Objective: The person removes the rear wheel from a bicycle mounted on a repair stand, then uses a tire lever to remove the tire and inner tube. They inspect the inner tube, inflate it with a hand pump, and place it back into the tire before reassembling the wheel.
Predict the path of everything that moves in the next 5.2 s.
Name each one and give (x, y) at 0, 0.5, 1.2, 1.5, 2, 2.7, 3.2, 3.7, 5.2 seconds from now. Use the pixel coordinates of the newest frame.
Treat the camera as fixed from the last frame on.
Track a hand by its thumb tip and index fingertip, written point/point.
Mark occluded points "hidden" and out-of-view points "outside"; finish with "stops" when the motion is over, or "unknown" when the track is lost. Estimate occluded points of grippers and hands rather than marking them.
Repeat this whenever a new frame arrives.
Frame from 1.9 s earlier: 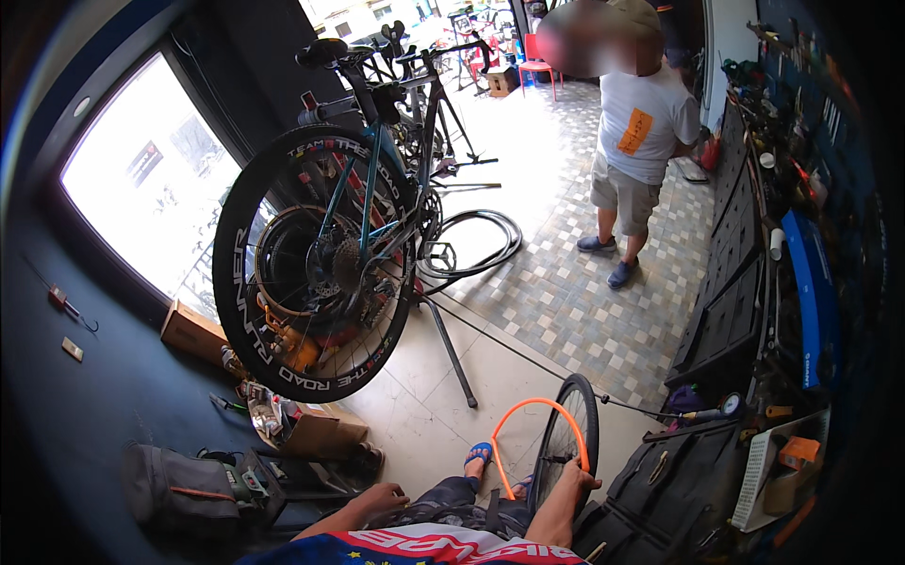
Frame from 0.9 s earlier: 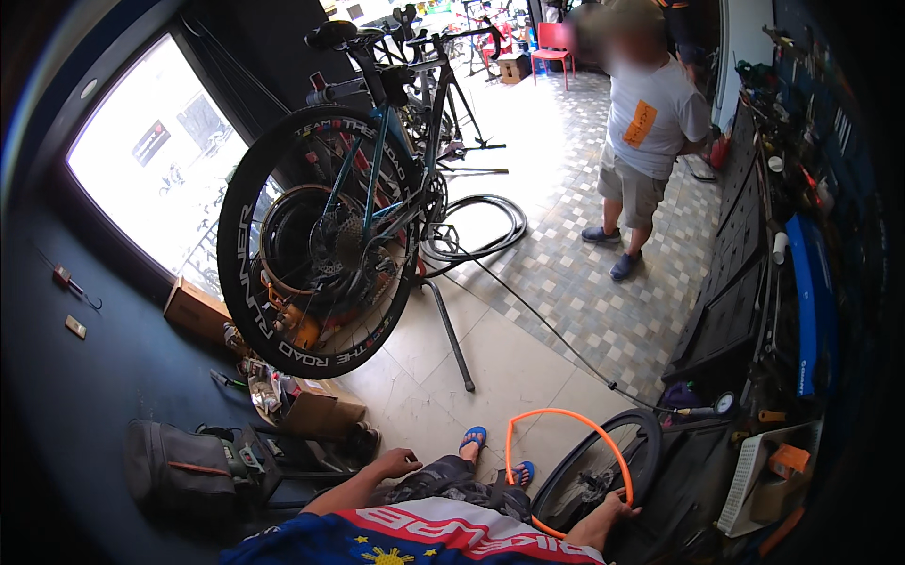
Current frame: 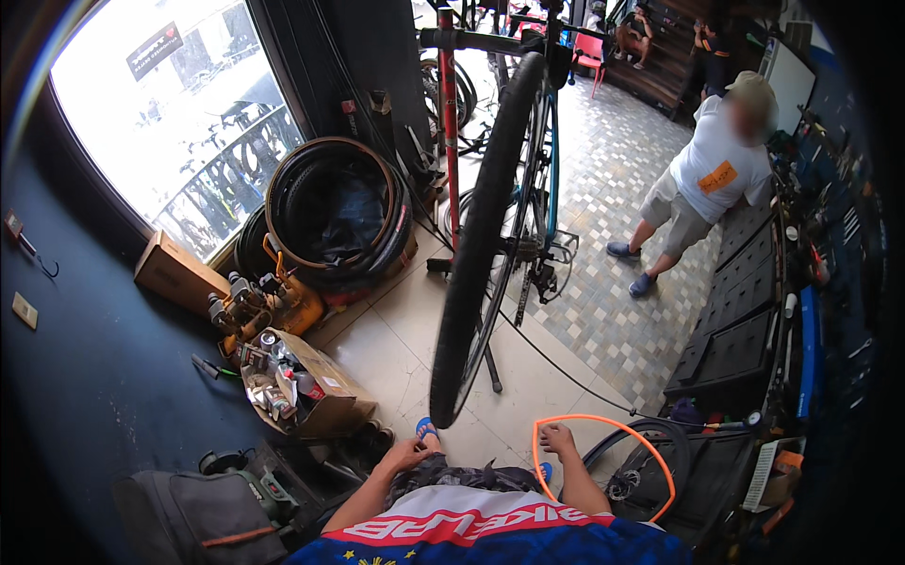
teal and black road bicycle: (534, 177) (534, 177) (545, 200) (530, 185) (499, 151) (499, 151) (499, 151) (499, 151) (494, 134)
left hand: (432, 452)/(425, 449) (424, 373)/(420, 371) (416, 357)/(412, 355) (421, 381)/(416, 377) (453, 438)/(441, 438) (522, 364)/(513, 369) (561, 331)/(552, 339) (626, 131)/(618, 130) (607, 87)/(606, 86)
right hand: (542, 428)/(543, 429) (532, 351)/(534, 344) (498, 362)/(481, 367) (487, 377)/(480, 367) (587, 410)/(584, 401) (638, 284)/(636, 280) (633, 216)/(628, 212) (664, 217)/(657, 219) (572, 95)/(562, 95)

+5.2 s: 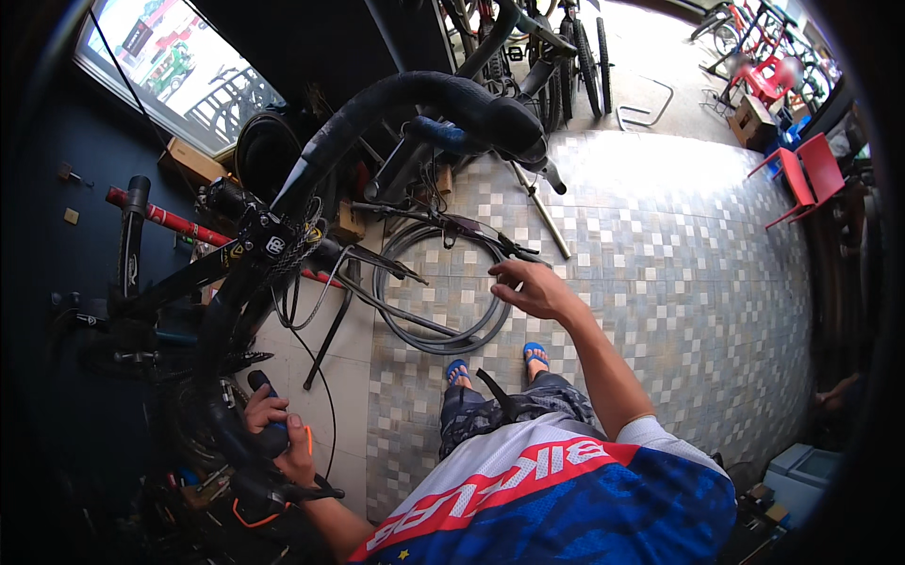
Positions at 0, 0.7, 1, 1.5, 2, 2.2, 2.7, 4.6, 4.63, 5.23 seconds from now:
teal and black road bicycle: (191, 304) (174, 312) (181, 312) (200, 295) (213, 288) (213, 289) (216, 294) (225, 286) stops
left hand: (292, 417)/(282, 416) (283, 418)/(277, 416) (291, 418)/(284, 417) (319, 414)/(313, 415) (346, 405)/(341, 411) (346, 406)/(341, 412) (285, 405)/(280, 406) (350, 544)/(341, 539) (346, 547)/(337, 541) (287, 513)/(281, 508)
right hand: (494, 291)/(494, 267) (536, 199)/(532, 146) (532, 195)/(531, 138) (519, 167)/(521, 109) (504, 167)/(513, 103) (504, 166)/(513, 103) (537, 171)/(526, 148) (373, 483)/(355, 467) (367, 487)/(350, 471) (255, 374)/(268, 372)

